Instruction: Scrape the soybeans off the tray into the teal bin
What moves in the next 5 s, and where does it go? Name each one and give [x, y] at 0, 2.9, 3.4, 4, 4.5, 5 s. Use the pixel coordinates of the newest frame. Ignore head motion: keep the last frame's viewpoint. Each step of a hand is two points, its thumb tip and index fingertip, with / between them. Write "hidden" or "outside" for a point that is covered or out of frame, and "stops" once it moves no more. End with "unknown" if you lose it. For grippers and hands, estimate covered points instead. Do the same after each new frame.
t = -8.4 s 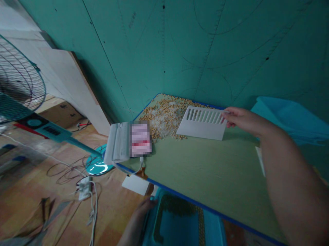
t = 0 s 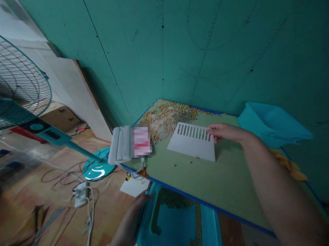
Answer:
white slotted plastic scraper: [193, 141] [188, 175] [196, 149] [195, 126] [194, 122] [198, 124]
teal bin with soybeans: [179, 219] hidden [174, 223] [174, 227] [169, 229] [165, 219]
right hand: [207, 133]/[206, 135] [207, 167]/[208, 173] [220, 143]/[217, 146] [210, 119]/[212, 122] [208, 117]/[212, 118] [213, 119]/[216, 121]

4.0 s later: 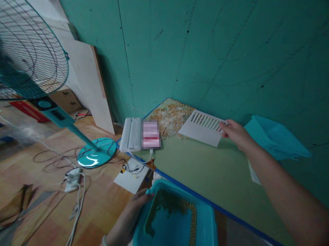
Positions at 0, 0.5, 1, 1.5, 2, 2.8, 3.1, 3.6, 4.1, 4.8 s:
white slotted plastic scraper: [203, 128] [203, 124] [206, 127] [203, 132] [203, 133] [201, 134] [201, 134] [198, 137] [195, 140] [193, 146]
teal bin with soybeans: [176, 218] [172, 218] [167, 210] [171, 213] stops
small bunch of soybeans: hidden hidden hidden hidden hidden hidden hidden [178, 143] [176, 148] [176, 155]
left hand: [155, 193]/[154, 193] [152, 208]/[156, 191] [147, 189]/[151, 174] [149, 192]/[154, 177] [148, 193]/[152, 177] [148, 193]/[153, 178] [149, 193]/[153, 178] [149, 193]/[153, 179] [148, 192]/[153, 177] [151, 192]/[155, 176]
right hand: [219, 124]/[221, 127] [218, 121]/[221, 123] [222, 124]/[224, 127] [219, 128]/[221, 131] [218, 128]/[220, 131] [216, 129]/[219, 132] [215, 129]/[216, 133] [213, 131]/[215, 134] [210, 134]/[212, 137] [207, 139]/[208, 139]

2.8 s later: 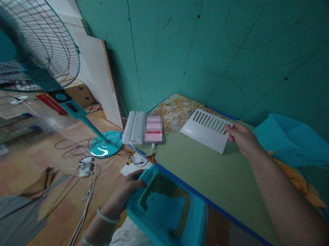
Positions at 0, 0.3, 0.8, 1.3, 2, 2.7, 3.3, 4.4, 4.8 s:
white slotted plastic scraper: [207, 131] [206, 131] [203, 133] [199, 137] [196, 143] [194, 145] [192, 149] [187, 161] [187, 163]
small bunch of soybeans: hidden hidden [181, 138] [179, 144] [178, 151] [178, 154] [177, 159] [196, 188] [195, 188]
right hand: [223, 125]/[226, 130] [222, 126]/[223, 130] [220, 128]/[221, 131] [216, 130]/[218, 134] [212, 136]/[213, 136] [211, 138]/[212, 140] [209, 141]/[210, 142] [206, 156]/[207, 156] [207, 159]/[207, 159]

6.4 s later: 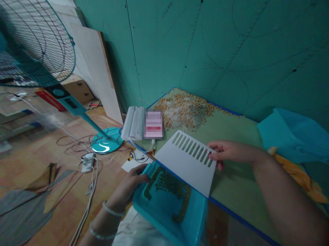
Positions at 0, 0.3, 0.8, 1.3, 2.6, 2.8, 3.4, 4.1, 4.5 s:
white slotted plastic scraper: [188, 161] [187, 160] [187, 160] [208, 133] [219, 115] [218, 117] [216, 119] [220, 121] [221, 124]
teal bin with soybeans: [170, 202] [172, 204] [172, 204] [171, 199] [175, 195] [178, 196] stops
left hand: [151, 180]/[156, 166] [152, 182]/[157, 166] [151, 183]/[157, 167] [151, 179]/[158, 164] [155, 179]/[161, 164] [158, 180]/[164, 166] stops
right hand: [209, 158]/[207, 159] [209, 158]/[206, 158] [208, 158]/[206, 158] [235, 127]/[231, 129] [244, 116]/[239, 114] [242, 117]/[236, 116] [241, 118]/[237, 116] [247, 120]/[242, 119] [245, 121]/[240, 122]

